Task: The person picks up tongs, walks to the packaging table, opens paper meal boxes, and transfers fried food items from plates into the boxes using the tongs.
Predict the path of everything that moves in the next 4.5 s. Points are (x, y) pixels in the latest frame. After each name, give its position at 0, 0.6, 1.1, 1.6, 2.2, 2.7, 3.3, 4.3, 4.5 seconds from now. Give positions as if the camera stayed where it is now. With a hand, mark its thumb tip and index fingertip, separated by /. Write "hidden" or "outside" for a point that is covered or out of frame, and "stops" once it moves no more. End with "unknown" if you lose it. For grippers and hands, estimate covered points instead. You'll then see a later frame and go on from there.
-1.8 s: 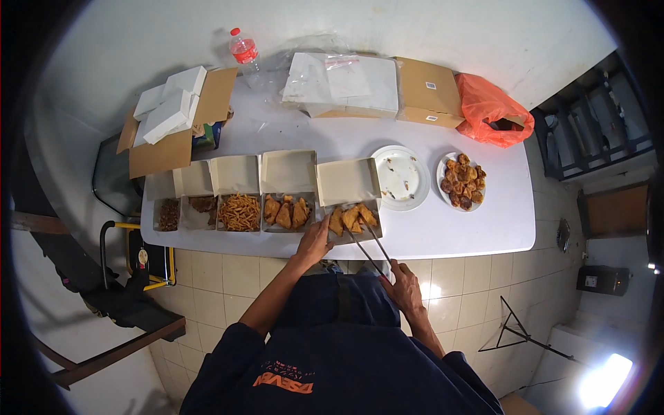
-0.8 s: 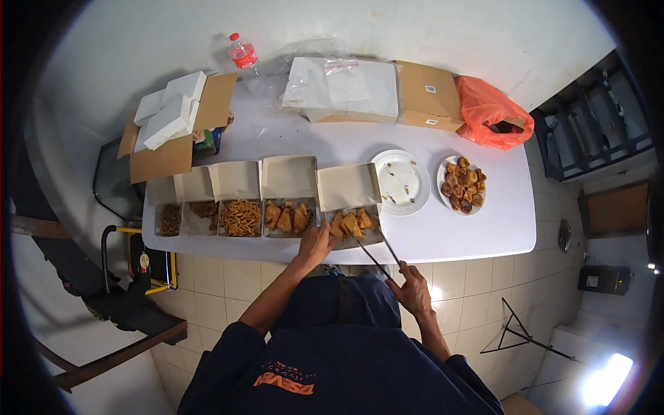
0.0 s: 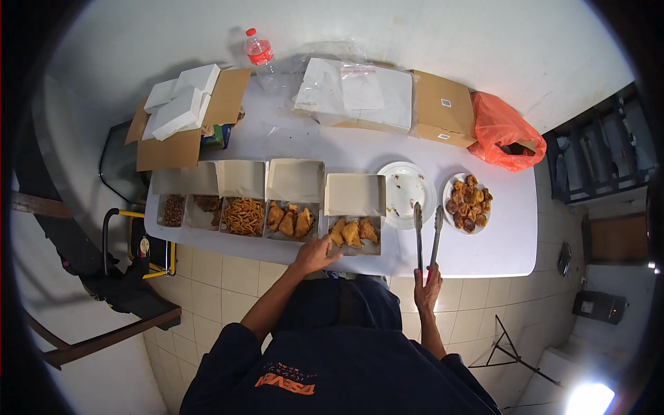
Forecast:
metal tongs with red handle: (427, 245) (440, 225) (432, 214) (428, 221) stops
paper meal box of fried triangular pastries: (354, 217) (355, 216) (355, 216) (352, 217) (351, 216) (353, 219) (353, 214) (344, 209) (343, 208)
left hand: (338, 255)/(327, 246) (331, 197)/(319, 185) (326, 198)/(314, 191) (331, 252)/(321, 248) (334, 241)/(329, 237) (333, 246)/(331, 244) (331, 246)/(324, 247) (289, 240)/(276, 242) (289, 240)/(272, 240)
right hand: (417, 271)/(433, 262) (432, 251)/(458, 238) (431, 234)/(456, 217) (382, 250)/(383, 243) (377, 243)/(372, 234) (382, 252)/(381, 250) (376, 241)/(379, 224) (368, 233)/(371, 215) (369, 232)/(374, 212)

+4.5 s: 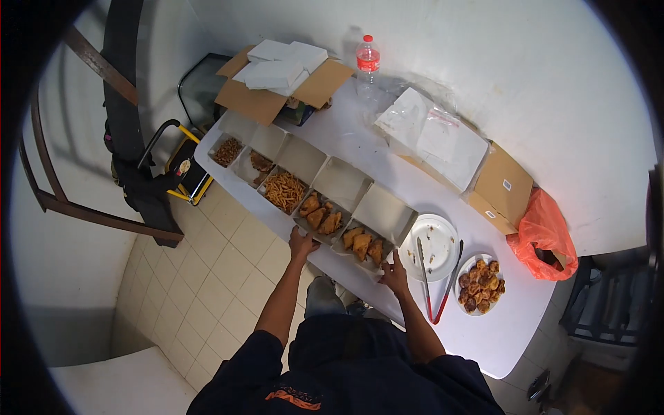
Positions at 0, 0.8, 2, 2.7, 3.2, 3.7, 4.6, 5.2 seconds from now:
metal tongs with red handle: (438, 280) (438, 280) (438, 280) (438, 280) (438, 280) (438, 277) (448, 274) (419, 265)
left hand: (311, 232)/(297, 223) (295, 237)/(294, 226) (245, 185)/(245, 199) (237, 178)/(241, 193) (264, 200)/(269, 208) (298, 242)/(301, 246) (246, 197)/(248, 199) (241, 179)/(238, 181)
right hand: (382, 262)/(396, 248) (389, 268)/(395, 259) (360, 259)/(375, 259) (368, 296)/(380, 297) (412, 304)/(429, 300) (423, 299)/(452, 283) (427, 294)/(451, 292) (389, 283)/(416, 286)

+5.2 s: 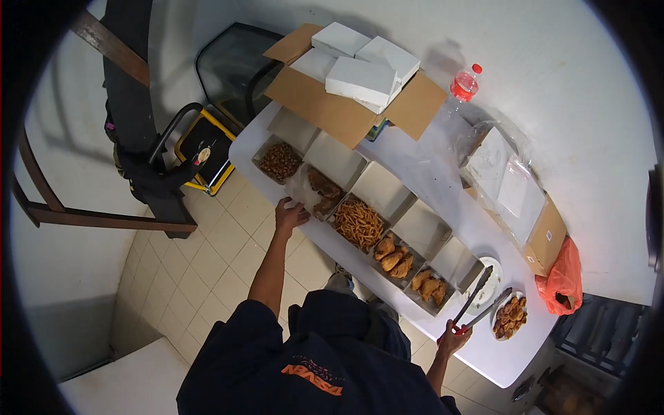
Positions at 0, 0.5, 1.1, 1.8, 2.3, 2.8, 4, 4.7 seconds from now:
metal tongs with red handle: (475, 306) (475, 300) (477, 303) (504, 314) (512, 323) (491, 340) (500, 329) (531, 326)
paper meal box of browned chicken pieces: (323, 176) (319, 182) (305, 205) (427, 270) (472, 343) (462, 371) (470, 357) (463, 342)
translucent liner sheet: (306, 194) (302, 203) (291, 232) (407, 298) (453, 365) (454, 388) (460, 373) (452, 361)
left hand: (301, 201)/(293, 199) (296, 207)/(297, 206) (279, 238)/(290, 227) (391, 316)/(397, 292) (440, 368)/(437, 350) (427, 373)/(434, 359) (444, 352)/(442, 343) (437, 344)/(440, 335)
right hand: (449, 321)/(470, 323) (449, 315)/(471, 316) (454, 317)/(472, 317) (485, 324)/(486, 317) (489, 342)/(487, 337) (480, 360)/(475, 350) (493, 339)/(486, 337) (518, 340)/(523, 330)

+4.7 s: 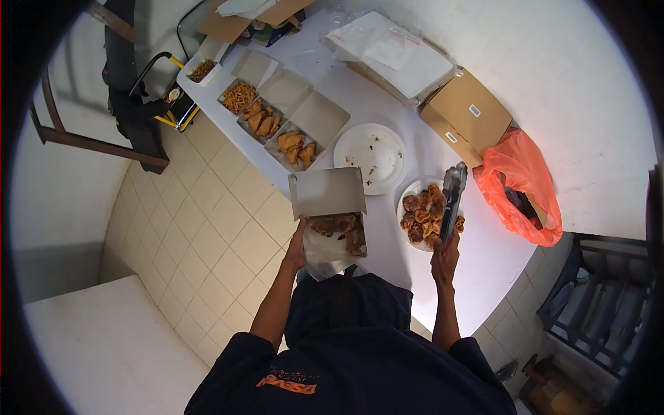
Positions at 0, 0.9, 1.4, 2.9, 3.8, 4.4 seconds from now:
metal tongs with red handle: (450, 211) (442, 255) (461, 264) (437, 250) stops
paper meal box of browned chicken pieces: (332, 214) (356, 200) (355, 187) stops
translucent liner sheet: (329, 251) (346, 233) (339, 225) (333, 214) (341, 201) (349, 193)
left hand: (302, 216)/(320, 217) (330, 196)/(338, 199) (327, 203)/(316, 202) (316, 194)/(317, 197) (304, 172)/(324, 171) (294, 151)/(293, 153)
right hand: (435, 236)/(448, 228) (425, 268)/(453, 264) (442, 268)/(463, 282) (420, 263)/(456, 257) (386, 213)/(373, 205) (373, 222)/(393, 213)

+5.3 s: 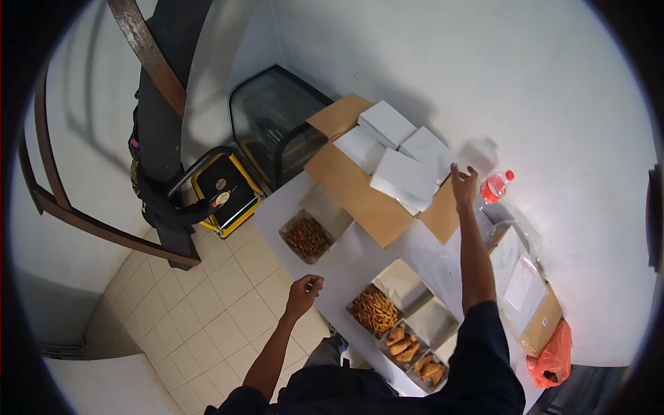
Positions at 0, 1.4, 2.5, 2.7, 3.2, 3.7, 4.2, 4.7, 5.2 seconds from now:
translucent liner sheet: (459, 395) (459, 395) (459, 395) (459, 395) (468, 411) outside outside outside outside
empty white paper meal box: (428, 153) (381, 346) outside outside outside (430, 408) (431, 414) outside outside
left hand: (322, 281)/(323, 281) (359, 355)/(378, 343) outside outside outside outside outside outside outside
right hand: (452, 165)/(468, 166) (407, 374)/(401, 367) outside outside outside/(482, 413) outside outside outside outside

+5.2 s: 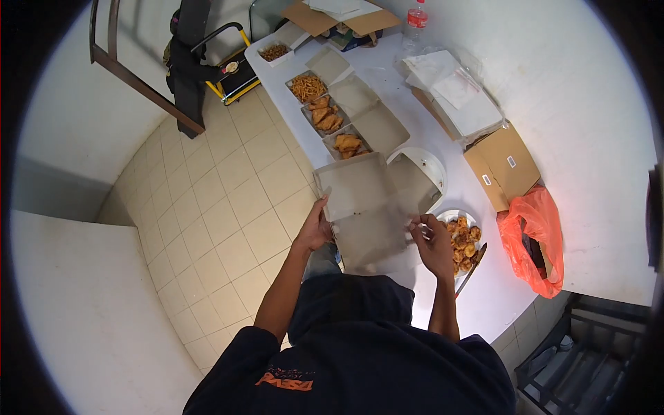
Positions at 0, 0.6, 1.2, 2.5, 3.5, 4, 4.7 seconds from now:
metal tongs with red handle: (463, 270) (463, 270) (463, 270) (463, 270) (463, 270) (454, 277) (475, 300)
translucent liner sheet: (378, 237) (380, 236) (374, 232) (376, 242) (375, 250) (364, 241) (371, 220)
empty white paper meal box: (362, 213) (351, 212) (363, 215) (376, 217) (377, 228) (361, 217) (368, 195)
left hand: (324, 195)/(340, 195) (315, 200)/(335, 197) (325, 201)/(344, 197) (348, 214)/(352, 223) (349, 227)/(352, 223) (332, 221)/(336, 215) (341, 199)/(343, 194)
right hand: (411, 226)/(413, 224) (402, 224)/(397, 228) (408, 222)/(411, 217) (412, 235)/(409, 225) (429, 258)/(433, 252) (435, 289)/(468, 284) (469, 309)/(475, 306)

